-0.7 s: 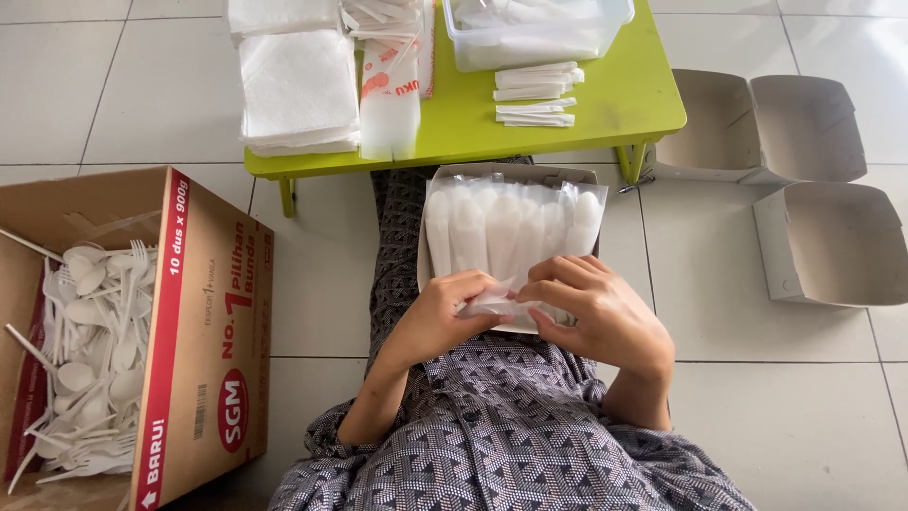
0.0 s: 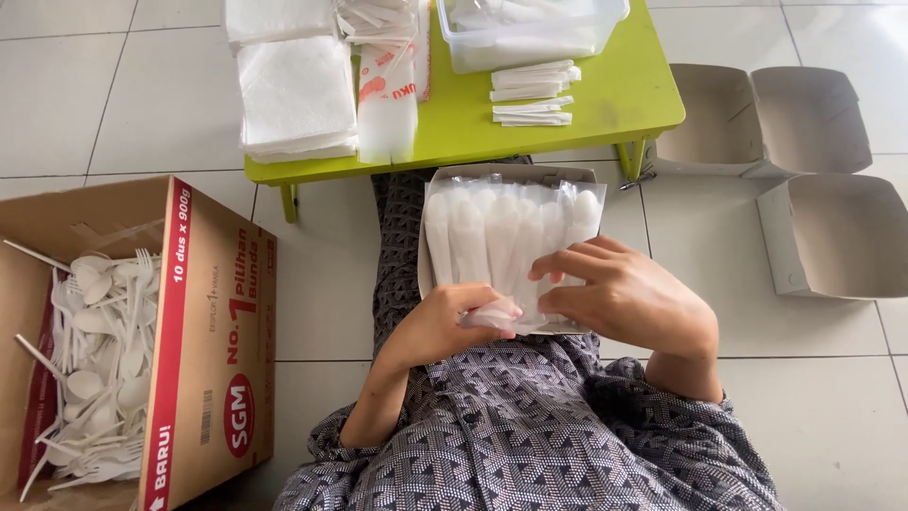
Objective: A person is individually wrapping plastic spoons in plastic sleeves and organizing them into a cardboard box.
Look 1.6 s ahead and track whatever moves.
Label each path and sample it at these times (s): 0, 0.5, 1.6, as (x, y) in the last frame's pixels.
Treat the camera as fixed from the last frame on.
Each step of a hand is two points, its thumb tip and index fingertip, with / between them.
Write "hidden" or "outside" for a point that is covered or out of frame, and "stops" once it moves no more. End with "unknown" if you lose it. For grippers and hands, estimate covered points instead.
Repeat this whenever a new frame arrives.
small clear plastic sleeve: (491, 312) (485, 311) (508, 339)
left hand: (514, 334)/(511, 314) (504, 332)/(500, 319) (510, 329)/(538, 339)
right hand: (546, 305)/(549, 308) (530, 316)/(532, 319) (559, 334)/(511, 295)

